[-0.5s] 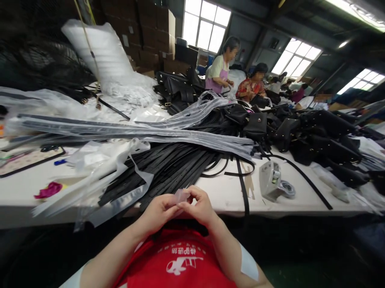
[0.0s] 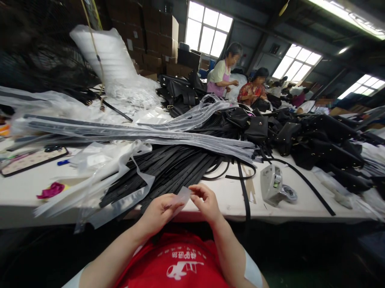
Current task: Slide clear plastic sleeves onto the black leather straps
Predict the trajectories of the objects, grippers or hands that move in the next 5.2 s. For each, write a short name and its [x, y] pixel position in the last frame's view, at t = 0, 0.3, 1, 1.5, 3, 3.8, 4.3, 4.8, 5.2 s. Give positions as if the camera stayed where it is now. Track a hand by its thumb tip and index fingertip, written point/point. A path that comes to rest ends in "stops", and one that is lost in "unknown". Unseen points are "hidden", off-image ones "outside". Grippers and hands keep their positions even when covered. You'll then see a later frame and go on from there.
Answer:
clear plastic sleeve: [182, 198] [178, 197] [179, 199] [180, 202] [171, 214] [169, 211] [166, 209] [163, 206] [160, 204]
black leather strap: hidden hidden hidden hidden [190, 187] [193, 180] [194, 181] [205, 185] [192, 193]
right hand: [188, 198]/[187, 193] [184, 200]/[187, 206] [184, 201]/[184, 200] [183, 204]/[185, 206] [185, 165]/[189, 172] [186, 168]/[189, 172] [190, 169]/[189, 171] [200, 171]/[199, 172] [191, 179]/[190, 186]

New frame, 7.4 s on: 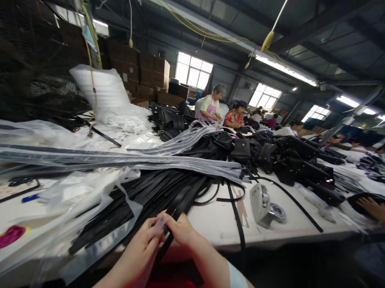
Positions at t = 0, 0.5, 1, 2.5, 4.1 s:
clear plastic sleeve: [159, 226] [152, 240] [140, 266] [153, 256] outside
black leather strap: [176, 210] [167, 225] [170, 220] [177, 220] [173, 231]
left hand: [160, 232]/[165, 241] [153, 246]/[156, 256] [160, 237]/[159, 252] [177, 225]/[176, 242] [157, 253]/[157, 278]
right hand: [164, 214]/[156, 225] [172, 209]/[165, 212] [176, 207]/[168, 212] [179, 208]/[179, 222] [197, 187]/[189, 189]

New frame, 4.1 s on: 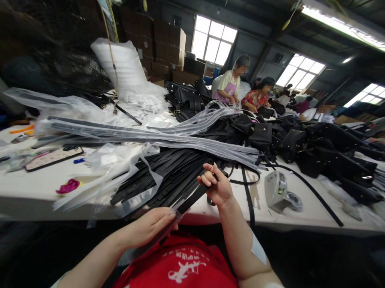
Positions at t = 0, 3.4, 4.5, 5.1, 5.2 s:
clear plastic sleeve: [153, 238] [202, 201] [209, 189] [211, 185] [211, 184]
black leather strap: [191, 200] [215, 181] [237, 165] [221, 175] [219, 177]
left hand: [177, 214]/[177, 232] [220, 183]/[213, 195] [271, 130]/[256, 160] [274, 117]/[258, 151] [270, 118]/[255, 150]
right hand: [214, 165]/[206, 166] [213, 159]/[198, 172] [272, 100]/[241, 106] [292, 77]/[262, 95] [284, 81]/[257, 96]

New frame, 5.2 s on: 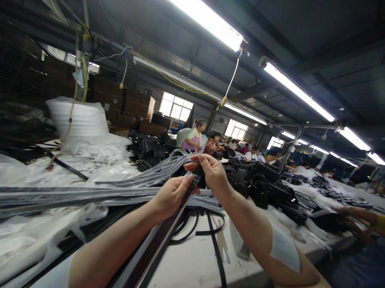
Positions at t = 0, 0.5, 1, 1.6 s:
clear plastic sleeve: [161, 236] [160, 239] [159, 245] [159, 242]
black leather strap: [168, 226] [165, 232] [161, 239] [161, 240]
left hand: [196, 174]/[198, 195] [188, 172]/[198, 185] [192, 185]/[195, 201] [196, 167]/[203, 190]

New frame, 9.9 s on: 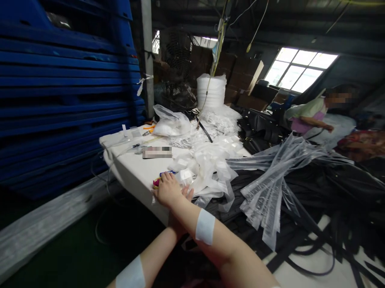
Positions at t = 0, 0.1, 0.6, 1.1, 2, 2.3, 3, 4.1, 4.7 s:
clear plastic sleeve: hidden hidden hidden [222, 190] [229, 193] [244, 209] [243, 263] hidden outside
left hand: [194, 206]/[192, 190] [193, 205]/[192, 190] [194, 205]/[193, 190] [195, 203]/[193, 189] [193, 203]/[192, 189] [199, 201]/[195, 192] outside unknown
right hand: [151, 192]/[153, 185] [151, 191]/[152, 186] [197, 186]/[202, 173] [227, 195]/[226, 196] [227, 198]/[225, 200] [247, 231]/[241, 229] outside/[238, 278] unknown

